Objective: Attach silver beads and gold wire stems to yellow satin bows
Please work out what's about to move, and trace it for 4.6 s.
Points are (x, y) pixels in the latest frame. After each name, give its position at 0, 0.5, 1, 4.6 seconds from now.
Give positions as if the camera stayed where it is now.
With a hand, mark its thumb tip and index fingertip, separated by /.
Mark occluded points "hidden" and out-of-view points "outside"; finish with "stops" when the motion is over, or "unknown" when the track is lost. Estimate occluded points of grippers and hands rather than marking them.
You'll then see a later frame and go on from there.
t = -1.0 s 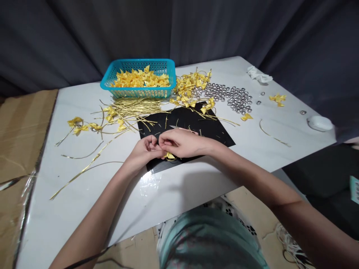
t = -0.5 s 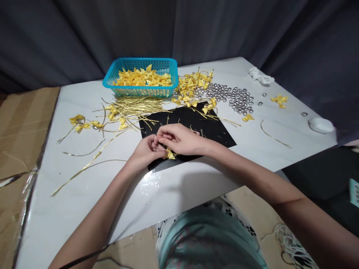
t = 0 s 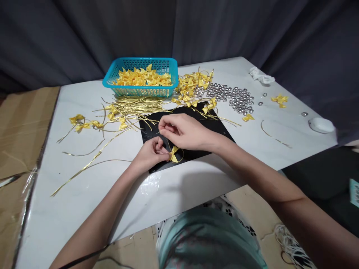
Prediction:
yellow satin bow with gold cord: (173, 155) (174, 155) (174, 155) (173, 145)
left hand: (171, 157)/(160, 148) (171, 157)/(160, 149) (172, 157)/(160, 149) (173, 146)/(169, 146)
right hand: (164, 132)/(165, 135) (160, 129)/(163, 134) (160, 106)/(162, 112) unknown

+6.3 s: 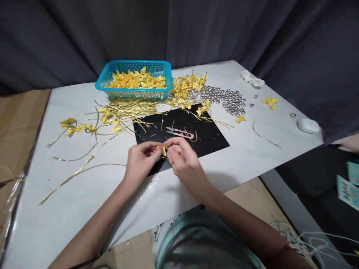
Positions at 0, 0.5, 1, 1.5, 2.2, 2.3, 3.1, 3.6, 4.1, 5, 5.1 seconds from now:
yellow satin bow with gold cord: (163, 150) (165, 148) (167, 146) (158, 139) (158, 141) (159, 141) (164, 146) (161, 143) (165, 146) stops
left hand: (164, 148)/(164, 147) (166, 148)/(165, 145) (168, 145)/(167, 145) (158, 137)/(156, 136) (159, 139)/(159, 139) (160, 140)/(160, 140) (166, 143)/(165, 144) (162, 139)/(160, 140) (165, 144)/(167, 145) (165, 142)/(162, 142) (165, 142)/(162, 142)
right hand: (170, 146)/(167, 147) (167, 150)/(168, 152) (167, 150)/(169, 152) (179, 146)/(178, 147) (180, 142)/(178, 144) (180, 142)/(177, 144) (175, 132)/(172, 134) (172, 154)/(165, 153) (172, 144)/(171, 146) (172, 151)/(165, 150) (171, 153)/(165, 152)

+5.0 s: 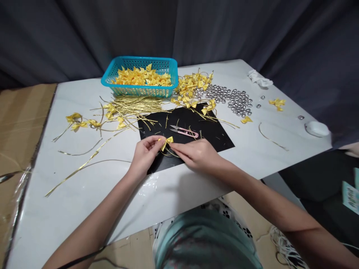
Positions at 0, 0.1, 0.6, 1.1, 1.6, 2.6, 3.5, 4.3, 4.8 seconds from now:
right hand: (177, 150)/(170, 148) (176, 152)/(169, 150) (179, 155)/(171, 151) (166, 148)/(166, 151) (164, 146)/(166, 151) (168, 140)/(168, 140) (168, 133)/(167, 136) (165, 132)/(165, 136) (169, 120)/(171, 130)

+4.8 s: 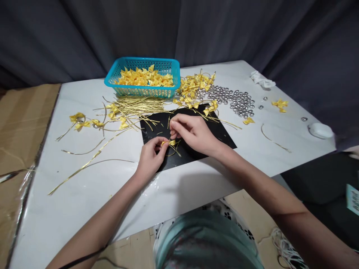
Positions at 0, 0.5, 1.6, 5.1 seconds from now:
right hand: (172, 121)/(173, 130) (197, 74)/(193, 94) (175, 139)/(176, 145) unknown

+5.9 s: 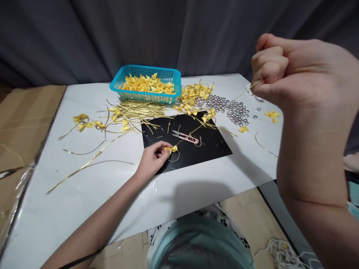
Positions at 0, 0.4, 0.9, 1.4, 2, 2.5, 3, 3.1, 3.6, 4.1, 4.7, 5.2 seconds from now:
yellow satin bow with gold cord: (172, 150) (172, 152) (174, 155) (174, 155) (177, 164) (177, 169) (176, 155) (172, 153) (172, 163) (172, 166) (174, 168) (173, 163)
left hand: (170, 150)/(173, 150) (170, 153)/(174, 153) (171, 156)/(175, 155) (171, 156)/(176, 150) (176, 159)/(173, 163) (177, 166)/(183, 167) (177, 156)/(178, 153) (177, 156)/(177, 152) (176, 157)/(177, 151) (177, 161)/(180, 154) (181, 165)/(183, 156) (182, 166)/(183, 154)
right hand: (264, 63)/(274, 45) (255, 71)/(262, 54) (235, 75)/(242, 81) (227, 85)/(231, 86) (187, 80)/(191, 88) (189, 75)/(187, 90) (193, 139)/(195, 140) (195, 144)/(195, 144) (216, 129)/(213, 129) (198, 131)/(194, 133) (191, 99)/(188, 98) (196, 141)/(195, 140)

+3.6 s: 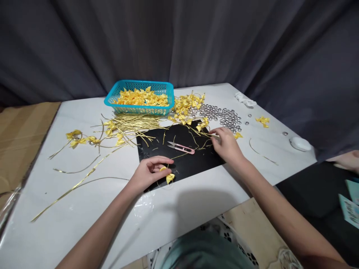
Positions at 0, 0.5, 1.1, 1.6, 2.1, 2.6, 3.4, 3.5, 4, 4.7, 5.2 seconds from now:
pink thread snips: (182, 148) (182, 148) (182, 148) (185, 148) (202, 151) (213, 165) (181, 174) (181, 174) (178, 179) stops
left hand: (172, 171)/(173, 164) (173, 175)/(176, 167) (177, 179)/(178, 168) (178, 180)/(178, 166) (179, 181)/(178, 164) stops
right hand: (210, 138)/(207, 138) (193, 142)/(188, 144) (183, 110)/(181, 109) (191, 151)/(191, 150) (203, 149)/(212, 160) (217, 162)/(220, 178) (183, 174)/(190, 183) (182, 174)/(188, 183) (179, 178)/(184, 187) stops

